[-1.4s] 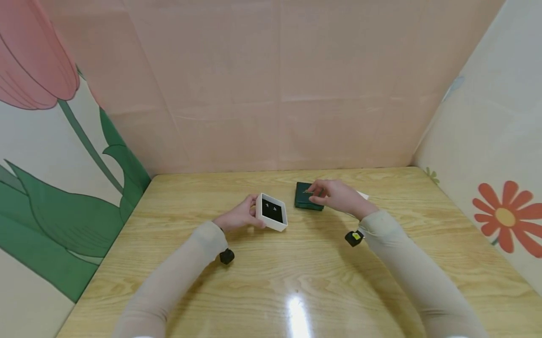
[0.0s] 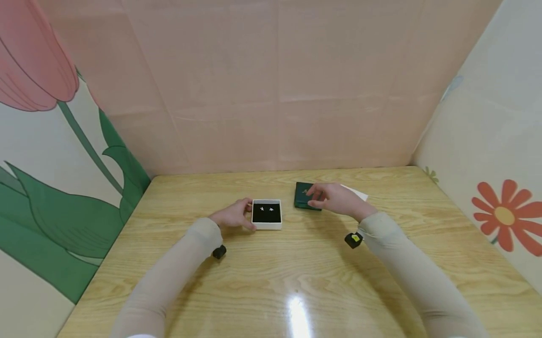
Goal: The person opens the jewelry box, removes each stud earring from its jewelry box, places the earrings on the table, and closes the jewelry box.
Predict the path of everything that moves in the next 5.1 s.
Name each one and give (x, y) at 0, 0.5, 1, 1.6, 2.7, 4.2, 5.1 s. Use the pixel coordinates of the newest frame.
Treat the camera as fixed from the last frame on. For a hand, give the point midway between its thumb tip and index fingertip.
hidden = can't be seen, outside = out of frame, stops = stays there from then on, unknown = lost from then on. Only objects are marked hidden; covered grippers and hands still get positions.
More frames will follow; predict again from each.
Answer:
small silver stud earring: (271, 209) (271, 209) (271, 209) (271, 209) (272, 209) (271, 208) (274, 195)
right hand: (318, 200) (301, 198) (279, 203) (280, 210) (280, 211) (281, 210) (282, 197)

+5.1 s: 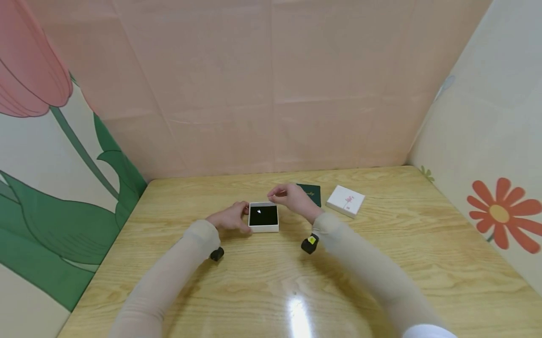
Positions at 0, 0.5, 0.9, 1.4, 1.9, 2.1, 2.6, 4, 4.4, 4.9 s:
small silver stud earring: (270, 197) (282, 213) (283, 229) (281, 235) (281, 238) (281, 238) (281, 238) hidden hidden hidden
right hand: (279, 199) (292, 215) (294, 231) (291, 236) (291, 237) (291, 238) (291, 238) (269, 201) (267, 210) (269, 213)

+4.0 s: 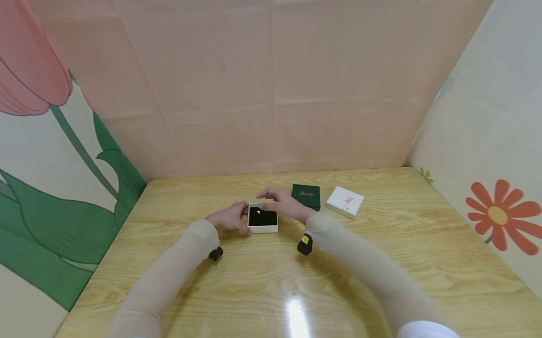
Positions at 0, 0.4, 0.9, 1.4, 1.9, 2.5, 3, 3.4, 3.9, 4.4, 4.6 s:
right hand: (268, 201) (266, 211) stops

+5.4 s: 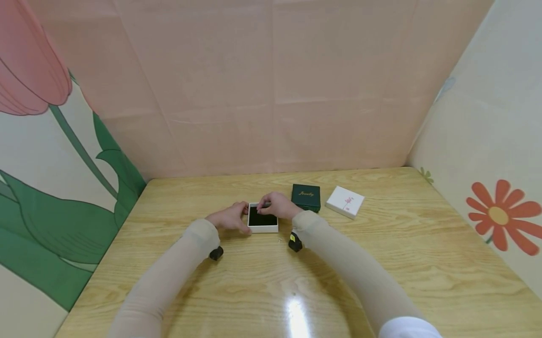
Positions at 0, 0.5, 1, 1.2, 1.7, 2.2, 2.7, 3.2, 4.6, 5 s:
small silver stud earring: (259, 211) (258, 212) (258, 211) (257, 211) (258, 210) (258, 204) (271, 193) (279, 204) (280, 242) (280, 243)
right hand: (268, 212) (267, 213) (267, 213) (267, 213) (267, 212) (268, 205) (280, 194) (289, 205) (293, 243) (292, 244)

